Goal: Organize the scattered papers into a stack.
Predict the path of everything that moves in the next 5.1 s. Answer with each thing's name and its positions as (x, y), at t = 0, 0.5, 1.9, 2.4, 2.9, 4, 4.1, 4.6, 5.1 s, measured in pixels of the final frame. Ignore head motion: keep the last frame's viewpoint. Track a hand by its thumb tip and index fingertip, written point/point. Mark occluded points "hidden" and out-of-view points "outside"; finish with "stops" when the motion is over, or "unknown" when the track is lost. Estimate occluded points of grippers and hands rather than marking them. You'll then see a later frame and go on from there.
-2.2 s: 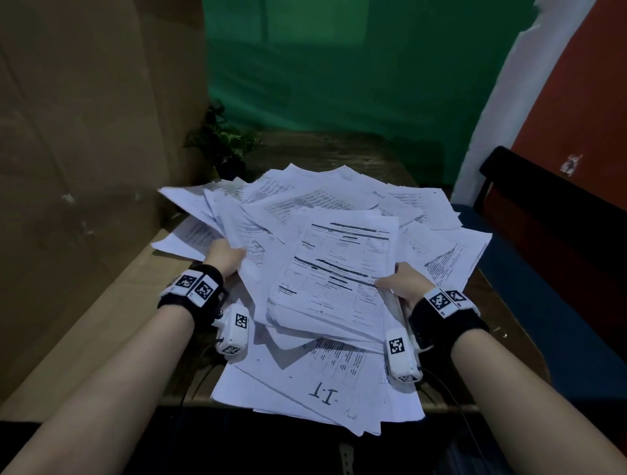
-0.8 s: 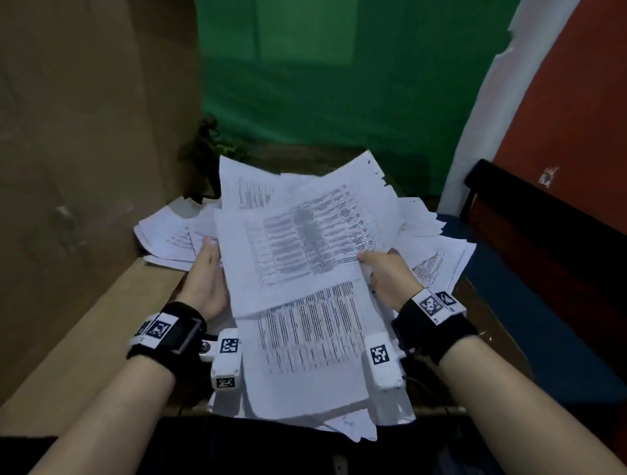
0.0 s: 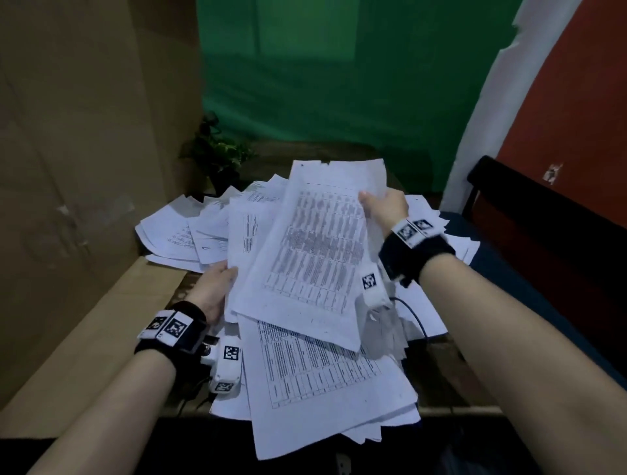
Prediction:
stack of printed table sheets: (312, 250) (281, 243) (357, 224) (342, 287) (343, 305) (329, 276) (338, 248) (347, 203) (340, 207)
left hand: (236, 271)/(248, 264) (246, 238)/(240, 219) (314, 246)/(294, 207) (297, 300)/(280, 279) (270, 262)/(274, 274) (265, 285)/(270, 266) (278, 266)/(260, 254) (309, 153)/(291, 132) (272, 175)/(282, 180)
right hand: (359, 191)/(363, 199) (324, 227)/(350, 230) (409, 180)/(409, 173) (445, 189)/(435, 194) (421, 259)/(422, 251) (374, 273)/(370, 265) (385, 260)/(375, 248) (386, 170)/(388, 149) (376, 194)/(376, 186)

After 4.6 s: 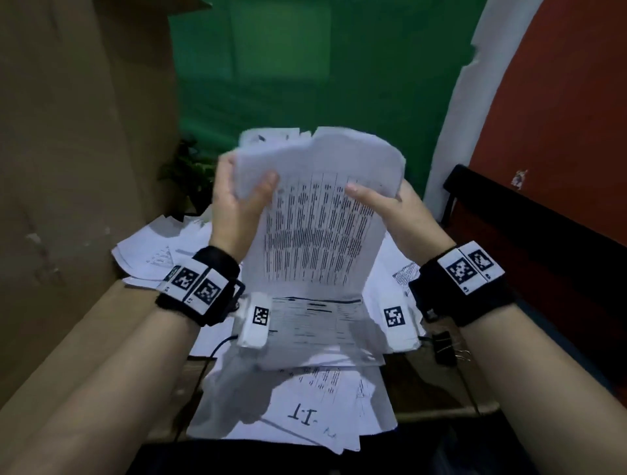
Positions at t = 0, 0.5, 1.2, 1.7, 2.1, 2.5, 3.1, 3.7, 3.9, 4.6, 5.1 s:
stack of printed table sheets: (313, 217) (310, 221) (309, 293) (308, 225) (302, 226) (309, 228) (329, 230) (289, 251) (286, 255) (295, 273) (294, 293)
left hand: (273, 173)/(256, 153) (242, 194)/(253, 199) (262, 299)/(269, 300) (228, 179)/(211, 169) (242, 197)/(235, 176) (247, 192)/(243, 171) (269, 259)/(279, 257) (227, 278)/(226, 271) (225, 280)/(227, 271) (234, 285)/(239, 276) (233, 304)/(242, 292)
right hand: (349, 185)/(350, 165) (341, 208)/(344, 200) (348, 302)/(351, 288) (357, 182)/(372, 171) (334, 199)/(341, 180) (339, 208)/(339, 190) (383, 220)/(384, 219) (390, 237)/(384, 239) (389, 224)/(384, 226) (379, 238)/(376, 251) (373, 247)/(373, 257)

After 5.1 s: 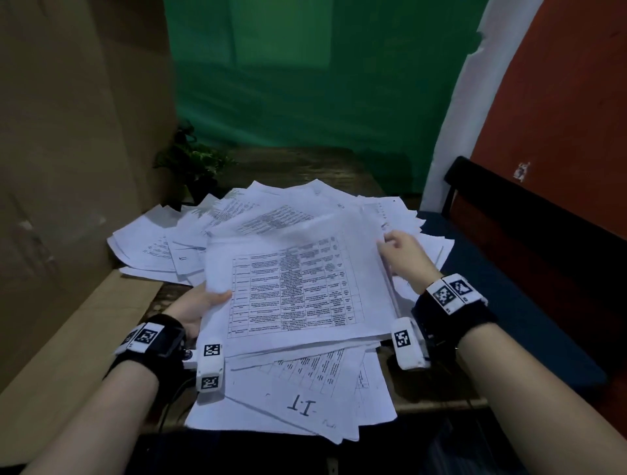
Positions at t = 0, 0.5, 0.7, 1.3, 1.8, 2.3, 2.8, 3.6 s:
stack of printed table sheets: (294, 284) (297, 295) (295, 297) (294, 293) (297, 244) (283, 256) (289, 254) (289, 246)
left hand: (232, 294)/(241, 283) (229, 299)/(236, 292) (229, 295)/(235, 295) (216, 270)/(240, 288) (211, 235)/(211, 223) (187, 240)/(194, 229) (197, 244)/(205, 228) (202, 249)/(213, 228)
right hand: (375, 238)/(374, 248) (458, 207)/(456, 210) (420, 225)/(415, 227) (360, 285)/(377, 293) (367, 229)/(363, 225) (380, 215)/(377, 217) (381, 232)/(379, 218) (356, 212)/(360, 205)

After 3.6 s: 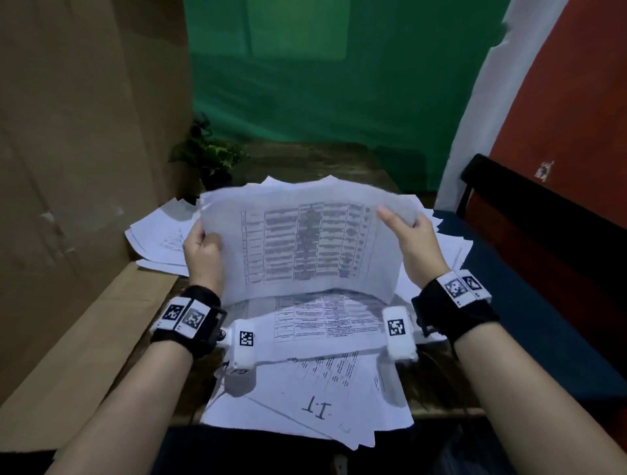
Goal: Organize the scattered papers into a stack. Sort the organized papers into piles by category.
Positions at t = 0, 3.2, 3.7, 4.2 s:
stack of printed table sheets: (306, 242) (271, 270) (208, 296) (127, 329)
right hand: (375, 209)/(379, 202) (303, 281)/(303, 270) unknown

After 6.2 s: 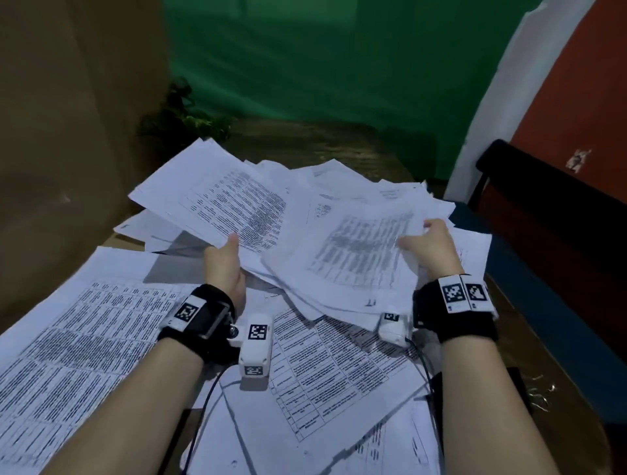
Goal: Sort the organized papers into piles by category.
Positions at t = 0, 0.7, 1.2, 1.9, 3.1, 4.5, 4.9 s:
loose bundle of printed sheets: (235, 206) (271, 240) (212, 188) (265, 220) (294, 252) (270, 236) (286, 255)
small sheaf of printed sheets: (353, 255) (377, 231) (382, 237) (372, 179) (445, 179) (402, 241) (439, 205)
left hand: (237, 234)/(235, 243) (249, 231)/(245, 232) (172, 207)/(176, 210) (220, 226)/(230, 226) (254, 256)/(267, 235) (236, 238)/(235, 235) (242, 252)/(233, 241)
right hand: (403, 235)/(423, 222) (403, 257)/(402, 257) (409, 260)/(413, 264) (371, 232)/(365, 219) (471, 220)/(463, 217) (471, 241)/(472, 246) (463, 236)/(453, 230)

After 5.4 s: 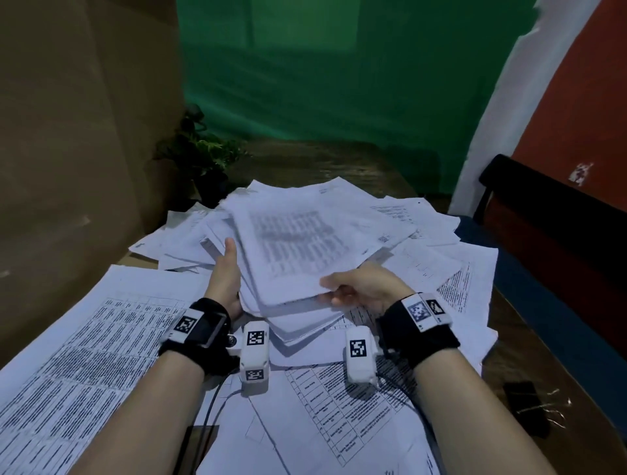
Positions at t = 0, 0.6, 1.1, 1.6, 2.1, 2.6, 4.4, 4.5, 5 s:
loose bundle of printed sheets: (292, 264) (295, 245) (286, 268) (294, 279) (269, 240) (304, 272) (271, 227) (281, 234) (298, 262)
printed table sheet: hidden (374, 221) (388, 168) (307, 254) hidden hidden hidden hidden hidden
printed table sheet: (347, 328) (347, 328) (347, 328) (347, 328) (337, 314) (496, 176) hidden hidden hidden
fanned printed pages: hidden hidden hidden hidden (350, 214) (350, 214) (377, 199) (402, 186) (462, 181)
left hand: (236, 234)/(245, 245) (258, 254)/(262, 241) (259, 277)/(249, 256) (233, 240)/(256, 251) (239, 260)/(229, 253) (256, 278)/(259, 266) (241, 238)/(237, 239) (248, 242)/(244, 238) (251, 264)/(250, 261)
right hand: (320, 287)/(325, 290) (401, 247)/(401, 246) (438, 241)/(421, 236) (378, 268)/(378, 261) (361, 287)/(387, 293) (483, 234)/(477, 238) (376, 225)/(373, 227) (414, 206)/(412, 209) (489, 220)/(484, 224)

